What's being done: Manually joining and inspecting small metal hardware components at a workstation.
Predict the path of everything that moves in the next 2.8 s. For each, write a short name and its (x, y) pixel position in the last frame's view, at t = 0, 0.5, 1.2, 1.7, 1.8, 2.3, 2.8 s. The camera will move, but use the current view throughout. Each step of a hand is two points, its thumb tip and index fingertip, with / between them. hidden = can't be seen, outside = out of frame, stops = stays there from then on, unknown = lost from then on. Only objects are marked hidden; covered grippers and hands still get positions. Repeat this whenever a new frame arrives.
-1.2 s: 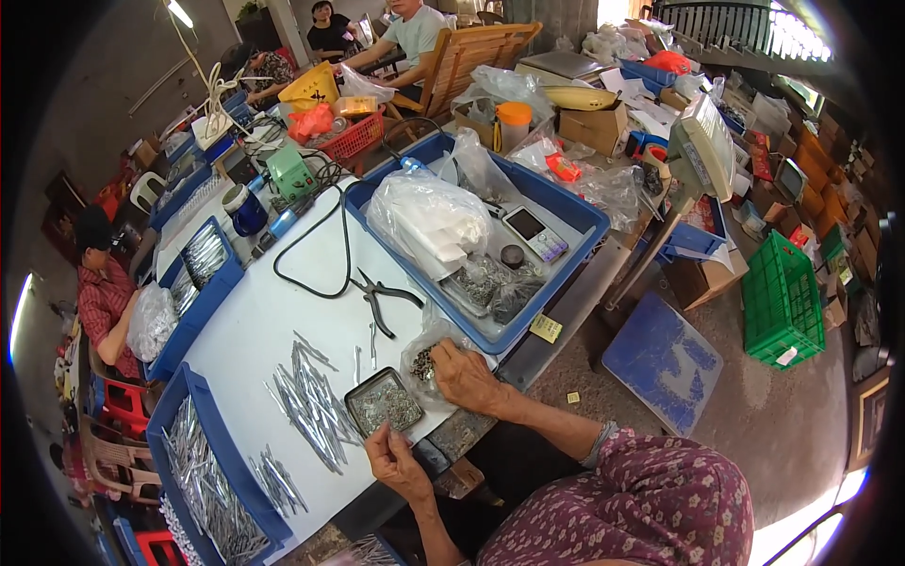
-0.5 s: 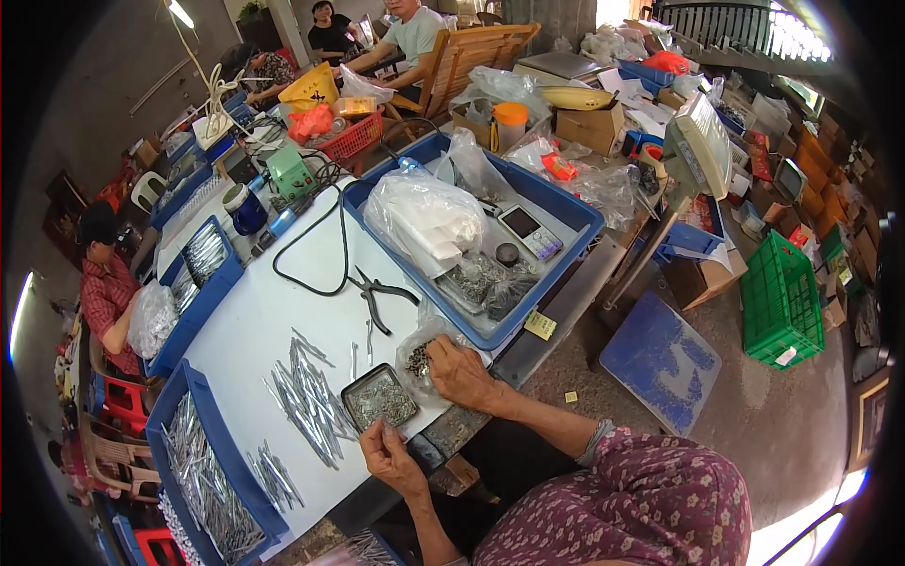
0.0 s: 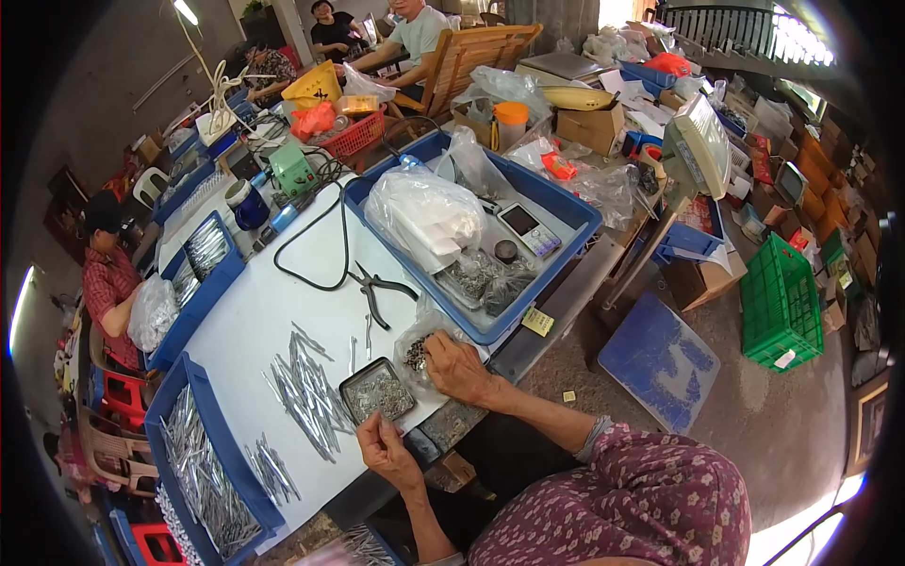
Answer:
thin silver metal pin: (379, 413) (382, 411) (396, 419) (396, 437) (396, 436) (408, 449) (417, 459)
tiny metal fitting: hidden (409, 377) (399, 419) (400, 437) (399, 437) (410, 450) (419, 461)
left hand: (384, 423)/(382, 415) (385, 416)/(384, 411) (397, 428)/(393, 420) (396, 447)/(391, 437) (397, 449)/(391, 438) (408, 461)/(403, 451) (417, 469)/(414, 463)
right hand: (433, 359)/(435, 352) (416, 383)/(414, 376) (407, 417)/(404, 411) (409, 436)/(407, 428) (411, 437)/(408, 430) (420, 447)/(417, 442) (429, 458)/(430, 450)

